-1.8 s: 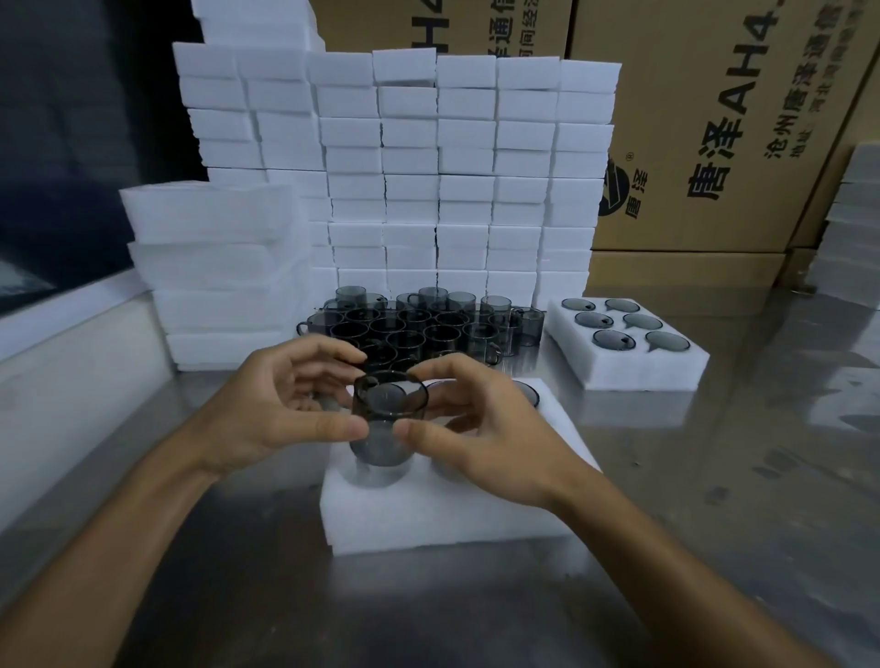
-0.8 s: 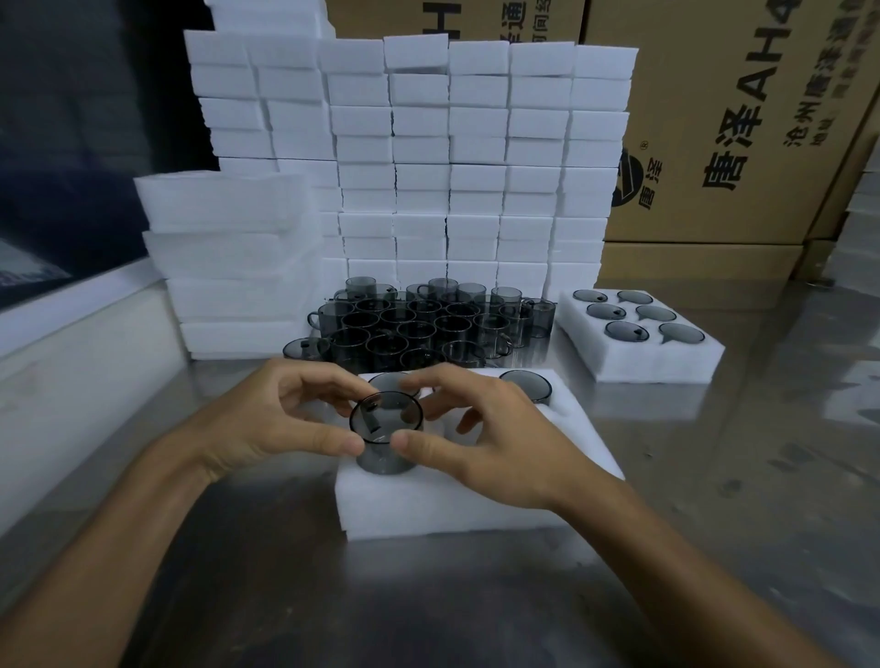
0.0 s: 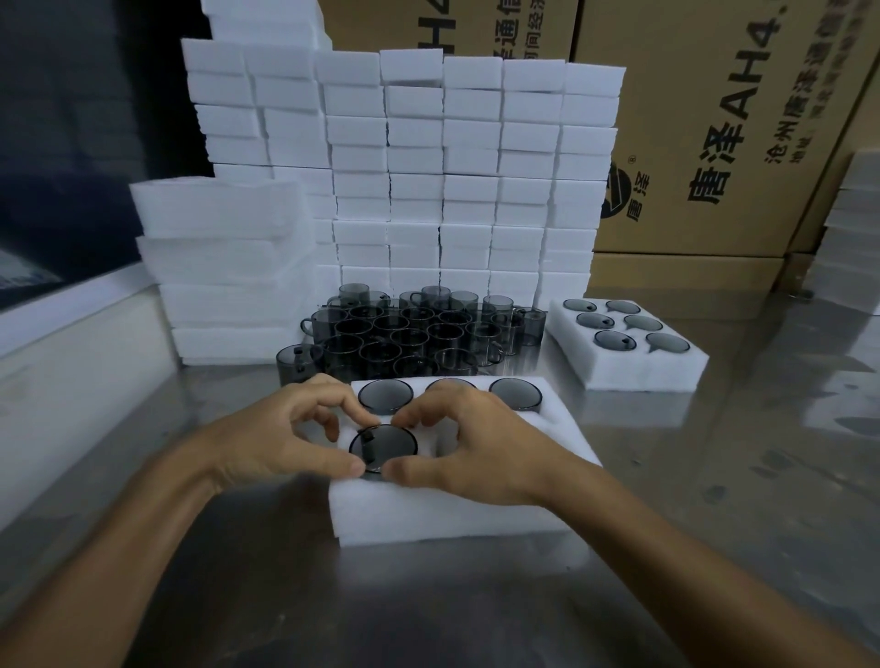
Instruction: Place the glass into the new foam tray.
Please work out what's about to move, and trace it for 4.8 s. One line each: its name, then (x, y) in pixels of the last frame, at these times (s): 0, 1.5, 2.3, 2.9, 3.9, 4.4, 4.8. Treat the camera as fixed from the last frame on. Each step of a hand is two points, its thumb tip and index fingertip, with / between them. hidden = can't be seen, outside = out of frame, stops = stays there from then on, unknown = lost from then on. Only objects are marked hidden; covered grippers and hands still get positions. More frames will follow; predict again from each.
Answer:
smoky glass mug: hidden (427, 319) (422, 346) (478, 425) (466, 438) (461, 448) (464, 447)
left hand: (360, 473)/(378, 436) (393, 379)/(375, 310) (430, 374)/(400, 328) (460, 453)/(455, 382) (455, 439)/(448, 410) (460, 462)/(441, 435) (361, 364)/(367, 386)
right hand: (381, 467)/(387, 421) (432, 348)/(448, 329) (419, 346)/(439, 322) (514, 427)/(486, 376) (484, 441)/(467, 404) (469, 460)/(457, 415) (459, 412)/(463, 393)

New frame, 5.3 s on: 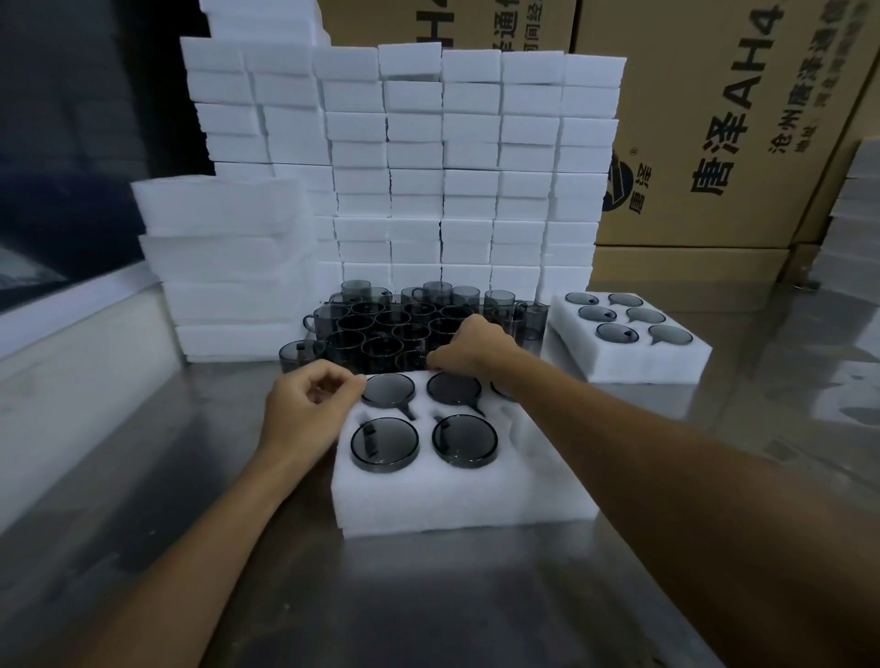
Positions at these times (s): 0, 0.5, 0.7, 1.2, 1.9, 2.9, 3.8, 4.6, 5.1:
smoky glass mug: (443, 353) (445, 330) (462, 322) (478, 347) (550, 354) (573, 420) (571, 432) (672, 240) (672, 240)
left hand: (360, 377)/(361, 388) (357, 371)/(358, 381) (386, 356)/(378, 346) (468, 383)/(456, 317) (530, 381)/(513, 340) (558, 449)/(526, 411) (551, 440)/(529, 409) (453, 400)/(427, 367) (462, 404)/(414, 396)
right hand: (430, 359)/(457, 356) (465, 297)/(482, 315) (477, 287)/(495, 314) (486, 299)/(485, 300) (568, 363)/(544, 316) (558, 439)/(541, 386) (552, 439)/(537, 401) (560, 427)/(560, 398) (564, 423)/(554, 408)

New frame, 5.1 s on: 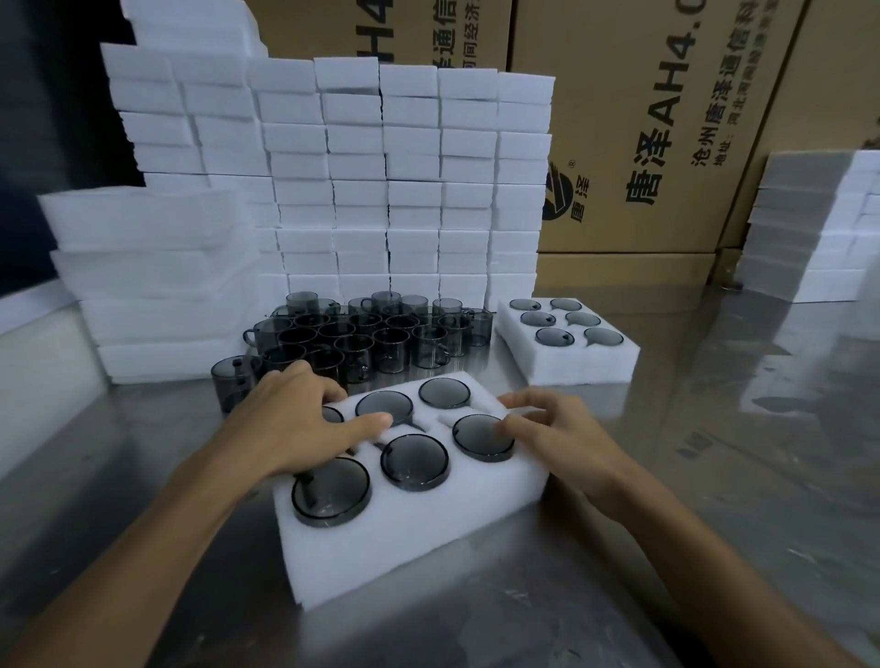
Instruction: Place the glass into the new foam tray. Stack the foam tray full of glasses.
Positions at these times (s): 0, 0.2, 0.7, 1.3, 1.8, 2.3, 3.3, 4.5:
white six-slot foam tray: (407, 477) (409, 492) (419, 463) (501, 340) (576, 288) (565, 290) (573, 303) (573, 303)
white six-slot foam tray: (143, 219) (143, 219) (143, 219) (143, 219) (143, 219) (143, 219) (143, 219) (147, 198)
left hand: (392, 414)/(351, 408) (395, 419)/(335, 427) (383, 415)/(377, 422) (400, 364)/(413, 376) (441, 405)/(442, 424) (452, 412)/(448, 430) (454, 414)/(449, 429) (188, 222)/(193, 198)
right hand: (497, 427)/(489, 413) (509, 409)/(497, 399) (511, 366)/(508, 370) (554, 370)/(527, 362) (628, 304)/(626, 310) (612, 271)/(619, 288) (497, 324)/(494, 320) (430, 396)/(432, 397)

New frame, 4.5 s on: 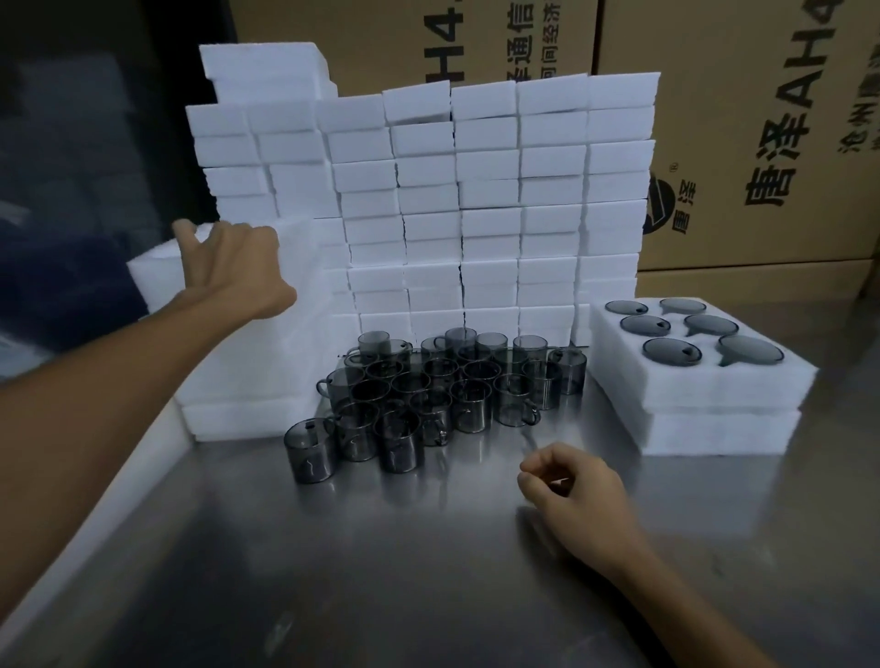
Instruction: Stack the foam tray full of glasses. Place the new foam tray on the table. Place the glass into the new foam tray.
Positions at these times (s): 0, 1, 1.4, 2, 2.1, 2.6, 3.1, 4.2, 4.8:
white six-slot foam tray: (220, 264) (538, 409) (532, 499) (518, 515) (515, 512) (494, 508) (501, 536) stops
smoky glass mug: (312, 450) (312, 450) (312, 450) (317, 444) (314, 445) (298, 452) (407, 414) (471, 440) (451, 434)
left hand: (259, 285)/(265, 257) (418, 462)/(465, 444) (378, 499)/(420, 500) (349, 469)/(338, 438) (341, 466)/(325, 431) (303, 453)/(292, 450) (401, 447)/(398, 441) (446, 491)/(448, 411) (475, 465)/(421, 384)
right hand: (521, 475)/(524, 479) (689, 401)/(621, 394) (620, 444)/(608, 426) (597, 450)/(592, 443) (594, 448)/(589, 437) (585, 442)/(595, 437) (548, 444)/(552, 384) (514, 449)/(514, 410) (477, 427)/(491, 384)

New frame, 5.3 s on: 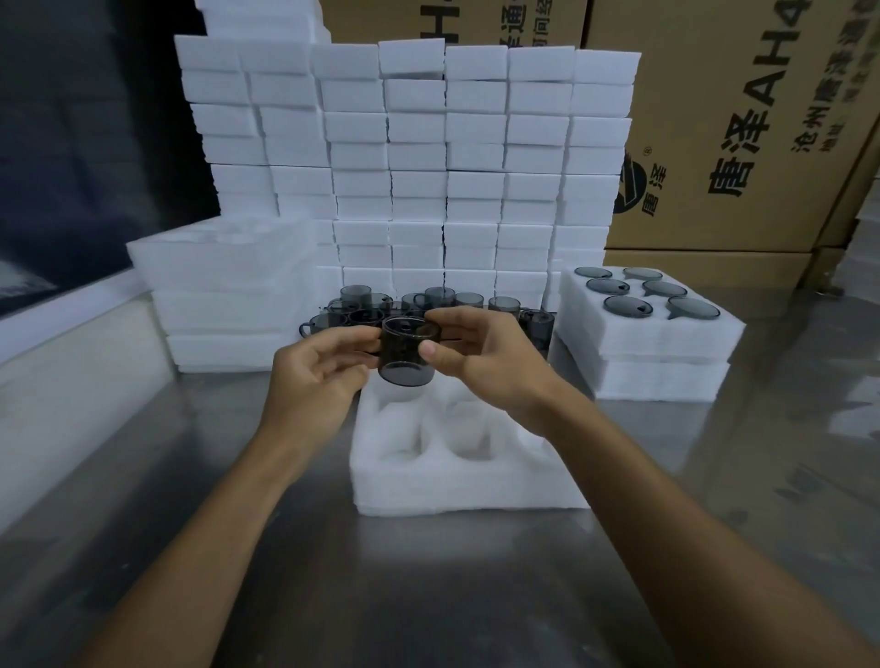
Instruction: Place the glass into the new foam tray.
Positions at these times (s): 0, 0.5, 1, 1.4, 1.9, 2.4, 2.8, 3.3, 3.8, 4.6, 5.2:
smoky glass mug: (407, 351) (409, 364) (400, 349) (401, 368) (401, 373) (401, 386) (409, 380) stops
smoky glass mug: (339, 370) (339, 370) (339, 370) (339, 370) (339, 370) (339, 370) (339, 370) (332, 371) (339, 309) (456, 265) (443, 283)
left hand: (360, 374)/(378, 332) (390, 366)/(383, 339) (368, 372)/(367, 359) (366, 362)/(370, 347) (380, 370)/(381, 339) (384, 386)/(388, 368) (329, 377)/(334, 360) (334, 379)/(322, 359) (347, 323)/(329, 317) (443, 279)/(428, 228) (453, 303)/(429, 248)
right hand: (421, 349)/(424, 318) (393, 363)/(409, 328) (416, 355)/(414, 305) (405, 362)/(413, 328) (407, 368)/(414, 339) (400, 391)/(412, 367) (416, 366)/(423, 346) (453, 319)/(456, 307) (451, 302)/(451, 286) (479, 261)/(470, 241) (474, 253)/(467, 264)

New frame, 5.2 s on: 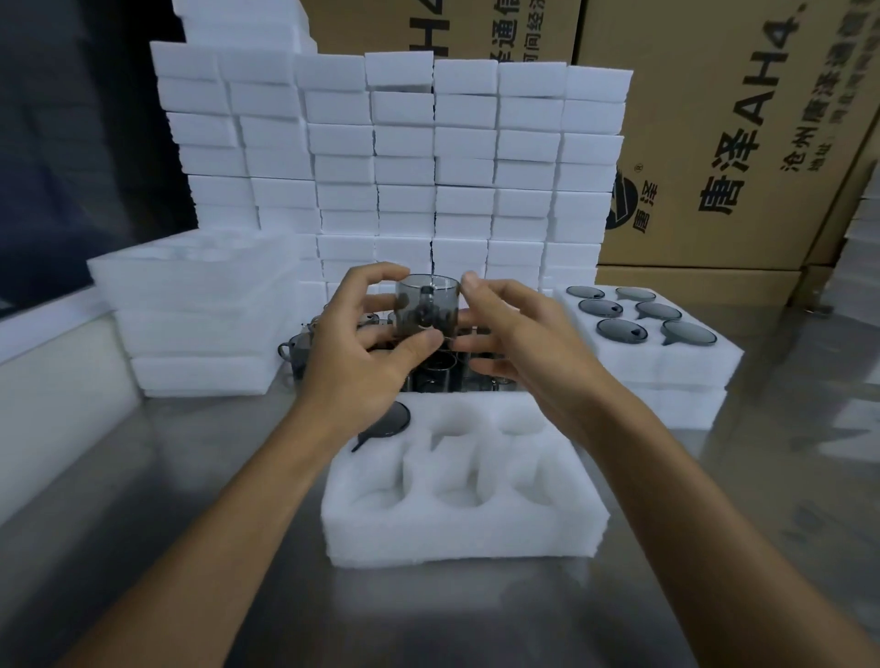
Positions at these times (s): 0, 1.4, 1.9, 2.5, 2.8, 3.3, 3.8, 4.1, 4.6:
smoky glass mug: (426, 311) (453, 397) (449, 402) (447, 408) (450, 414) stops
smoky glass mug: hidden (336, 367) (336, 367) (336, 367) (336, 367) (335, 379) (334, 390) (334, 389) (398, 328)
left hand: (437, 333)/(411, 274) (448, 439)/(441, 363) (446, 450)/(449, 363) (440, 437)/(440, 367) (443, 439)/(446, 384) (386, 375)/(403, 373) (350, 411)/(352, 395) (346, 406)/(345, 402) (387, 341)/(389, 332)
right hand: (459, 280)/(452, 290) (468, 397)/(457, 353) (465, 406)/(447, 364) (459, 413)/(449, 383) (455, 427)/(450, 391) (452, 433)/(448, 400) (452, 425)/(446, 387) (456, 406)/(452, 378) (465, 328)/(465, 310)

